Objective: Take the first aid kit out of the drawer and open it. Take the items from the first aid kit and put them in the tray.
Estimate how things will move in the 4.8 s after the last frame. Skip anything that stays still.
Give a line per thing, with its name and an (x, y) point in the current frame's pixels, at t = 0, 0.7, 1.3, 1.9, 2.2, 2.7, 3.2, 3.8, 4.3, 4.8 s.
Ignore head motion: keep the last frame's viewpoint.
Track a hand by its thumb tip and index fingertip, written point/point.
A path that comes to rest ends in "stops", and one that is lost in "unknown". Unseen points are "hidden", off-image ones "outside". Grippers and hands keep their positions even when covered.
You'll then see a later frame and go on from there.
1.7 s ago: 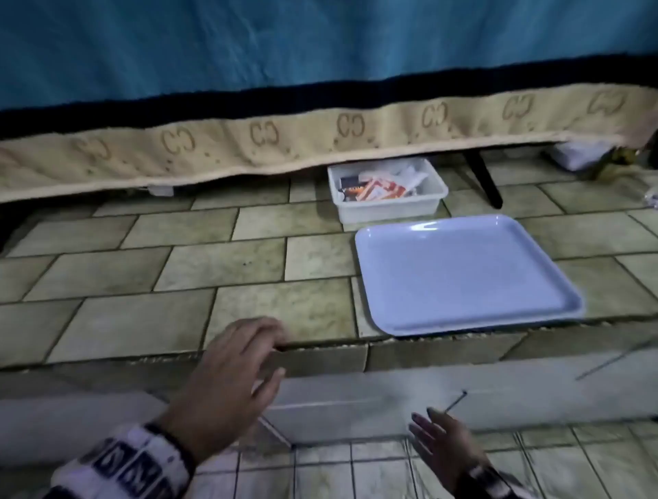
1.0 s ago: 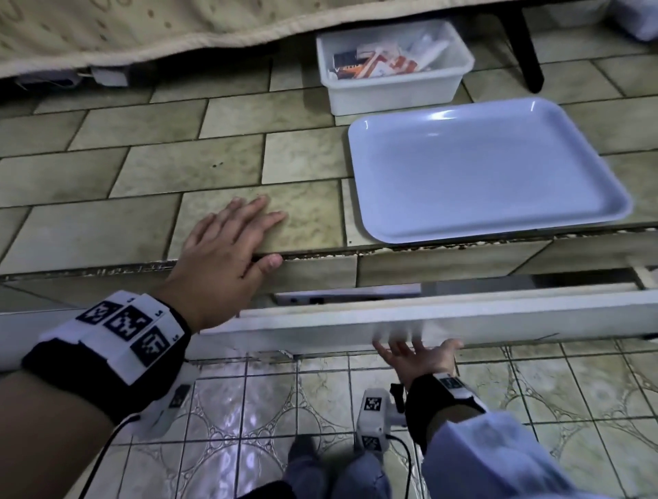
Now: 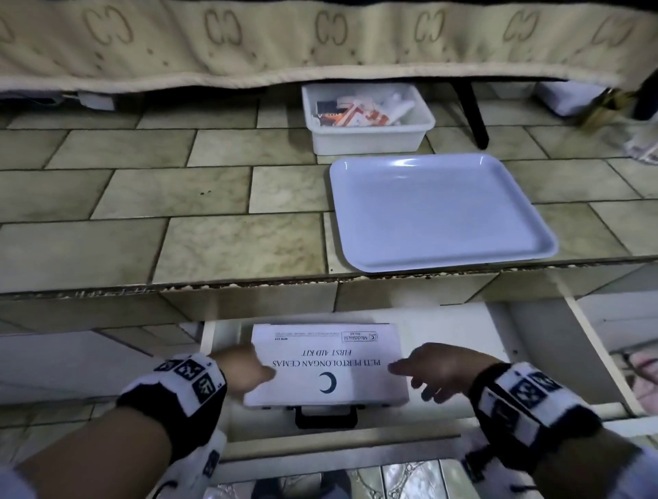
white wooden drawer: (422, 386) (422, 386) (422, 386) (422, 386) (403, 382) (401, 340) (297, 324) hidden hidden hidden
white first aid kit case: (327, 365) (323, 367) (166, 208) (177, 181) (177, 181) (177, 181) (179, 175) (198, 144) (184, 112) (213, 126)
left hand: (272, 369)/(263, 365) (242, 350)/(228, 359) (45, 184)/(66, 210) (222, 396)/(235, 391) (236, 490)/(260, 421) (174, 382)/(171, 351) (80, 219)/(91, 231) (116, 149)/(126, 163) (64, 58)/(70, 46) (99, 10)/(82, 31)
right hand: (388, 363)/(410, 382) (387, 361)/(441, 383) (257, 204)/(314, 215) (359, 385)/(362, 372) (431, 456)/(415, 404) (404, 355)/(414, 342) (273, 183)/(269, 194) (259, 138)/(260, 156) (272, 60)/(280, 47) (318, 130)/(315, 114)

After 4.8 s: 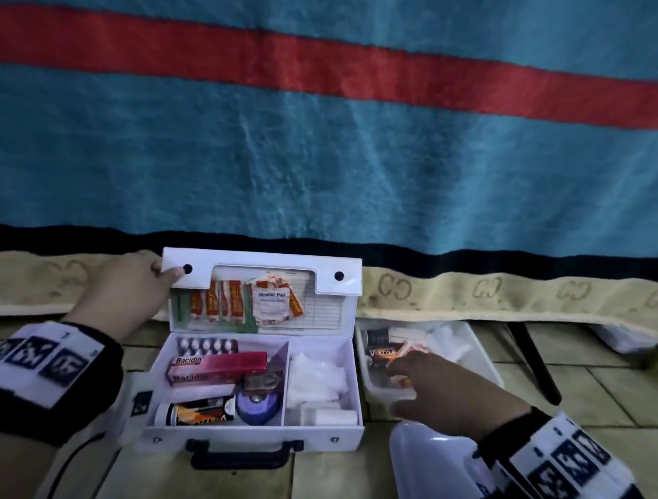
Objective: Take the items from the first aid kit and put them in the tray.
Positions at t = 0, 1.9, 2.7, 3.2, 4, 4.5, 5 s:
white plastic tub of supplies: (427, 355) (447, 373) (454, 370) (456, 368) (447, 370) (438, 371) (438, 371)
clear plastic lid: (427, 348) (595, 336) (465, 421) (458, 424) hidden hidden hidden
left hand: (179, 266)/(157, 286) (403, 398)/(413, 403) (414, 395)/(418, 389) (405, 384)/(409, 387) (398, 392)/(410, 393) (287, 388)/(277, 385) (173, 448)/(167, 442)
right hand: (383, 404)/(374, 369) outside (501, 421)/(544, 409) (534, 423)/(542, 423) (510, 423)/(526, 441) outside/(407, 474) (345, 437)/(318, 412)

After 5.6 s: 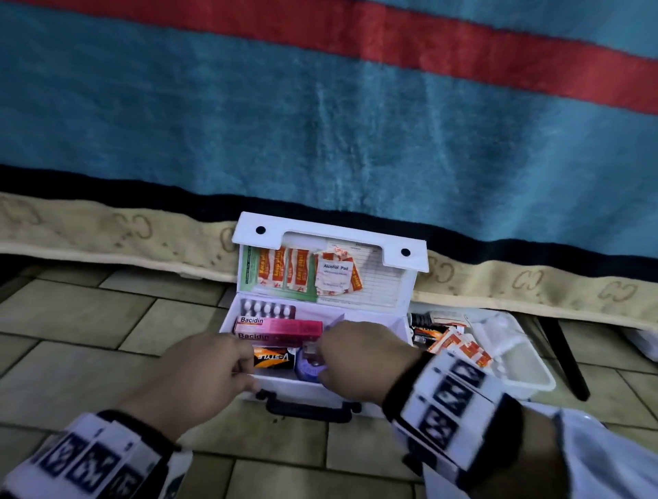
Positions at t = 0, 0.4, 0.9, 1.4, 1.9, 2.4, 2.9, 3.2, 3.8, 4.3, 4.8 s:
purple tape roll: (309, 364) (358, 360) (440, 354) (451, 418) (452, 422) (453, 427) stops
small shiny brown packet: (313, 348) (313, 348) (313, 348) (313, 348) (313, 348) (388, 343) (477, 337) (487, 413) (455, 416) stops
black and orange tube: (271, 358) (271, 358) (271, 358) (271, 358) (271, 358) (271, 358) (271, 358) (271, 358) (271, 358) (263, 353) (343, 356)
left hand: (267, 377)/(244, 380) (267, 371)/(243, 372) (258, 378)/(241, 373) (256, 392)/(252, 384) (238, 379)/(244, 377) (230, 369)/(245, 370) (238, 378)/(243, 382) (231, 384)/(255, 375) (239, 380)/(243, 381) (236, 371)/(242, 372) (230, 366)/(241, 375)
right hand: (327, 357)/(330, 361) (315, 350)/(317, 359) (454, 359)/(450, 364) (460, 420)/(457, 411) (318, 352)/(319, 350) (318, 351)/(313, 349) (472, 354)/(477, 341) (481, 421)/(489, 414) (407, 347)/(404, 345) (261, 365)/(284, 368) (336, 352)/(367, 363)

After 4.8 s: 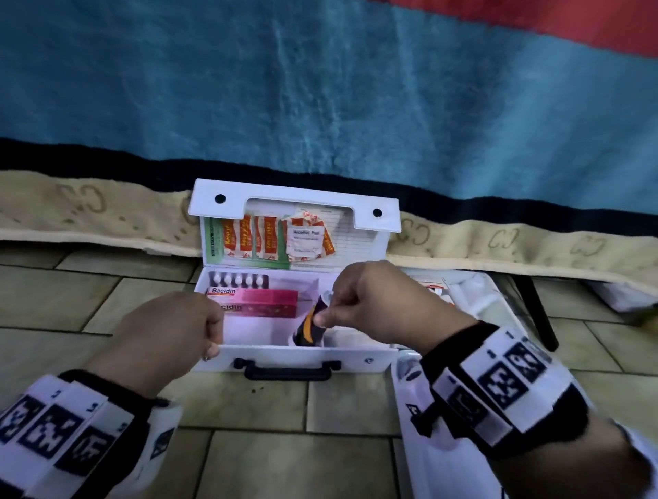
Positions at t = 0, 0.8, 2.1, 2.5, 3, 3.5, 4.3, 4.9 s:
black and orange tube: (314, 321) (459, 448) (440, 467) stops
pink Bacidin box: (253, 302) (253, 302) (255, 316) (483, 303) (512, 376) (536, 375) stops
blister pack of white pills: (239, 280) (239, 280) (239, 280) (239, 280) (239, 280) (239, 280) (236, 311) (529, 309)
left hand: (201, 341)/(211, 349) (203, 361)/(225, 348) (208, 345)/(212, 348) (211, 346)/(236, 345) (225, 357)/(261, 340) (219, 358)/(219, 353) (205, 338)/(214, 344) (314, 343)/(312, 343)
right hand: (309, 319)/(340, 327) (469, 486)/(480, 467) (287, 313)/(291, 308) (522, 347)/(513, 320) (541, 389)/(529, 372) (381, 311)/(377, 293) (244, 303)/(251, 313) (560, 324)/(563, 345)

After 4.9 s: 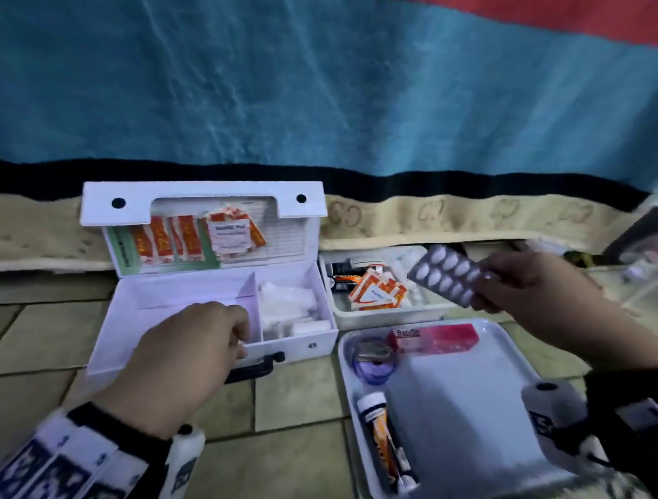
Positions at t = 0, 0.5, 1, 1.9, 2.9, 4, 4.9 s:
blister pack of white pills: (449, 275) (510, 354) hidden hidden (506, 356) stops
small white gauze roll: (311, 327) (311, 327) (311, 327) (402, 267) hidden hidden (483, 352)
wrapped bandage roll with blue print: (294, 323) (294, 323) (294, 323) (294, 323) hidden (432, 373) (428, 377)
left hand: (250, 341)/(247, 342) (247, 336)/(254, 351) (244, 343)/(236, 357) (245, 342)/(237, 354) stops
right hand: (477, 284)/(480, 303) (522, 365)/(526, 381) (347, 306)/(338, 293) (389, 257)/(392, 262) (298, 312)/(283, 305) (457, 368)/(422, 355) (293, 322)/(293, 319)

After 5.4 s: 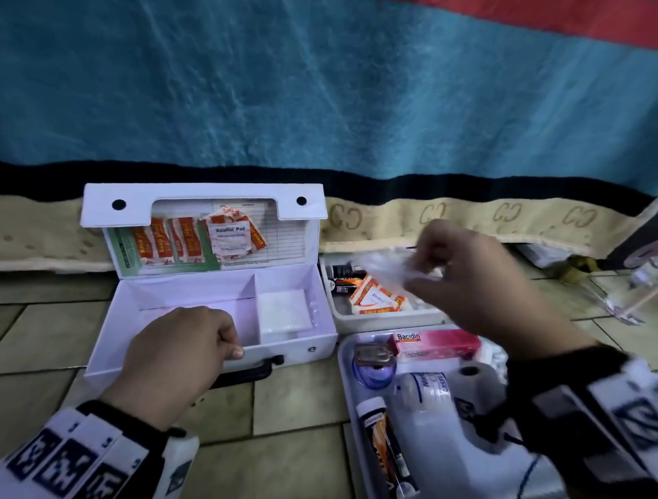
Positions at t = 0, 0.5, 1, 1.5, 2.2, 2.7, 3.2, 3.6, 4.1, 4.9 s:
black and orange tube: (387, 448) (387, 448) (387, 448) (387, 448) (387, 448) (387, 448) (375, 434) (377, 423) stops
clear bag of white cotton: (391, 268) (477, 373) (488, 406) (488, 406) (488, 406) (488, 406) (488, 406) hidden hidden hidden
flat white gauze pad: (284, 312) (284, 312) (284, 312) (272, 312) (417, 378) (429, 438) (422, 435) (422, 435) (422, 435) hidden
bunch of alcohol pad sachets: (233, 234) (233, 234) (233, 234) (233, 234) (233, 234) (233, 234) (233, 234) (233, 234) (234, 232) (240, 191)
left hand: (245, 343)/(235, 353) (245, 344)/(233, 353) (244, 340)/(233, 352) (235, 335)/(229, 353) (242, 340)/(234, 352) (242, 348)/(234, 358) (243, 347)/(234, 357) (241, 340)/(233, 353) (228, 335)/(226, 346) (228, 337)/(234, 343)
right hand: (408, 284)/(420, 275) (506, 397)/(495, 385) (412, 363)/(427, 345) (293, 314)/(291, 310) (465, 397)/(417, 372) outside/(427, 462) outside (299, 343)/(291, 287) (249, 209)/(247, 204) (246, 185)/(253, 190)

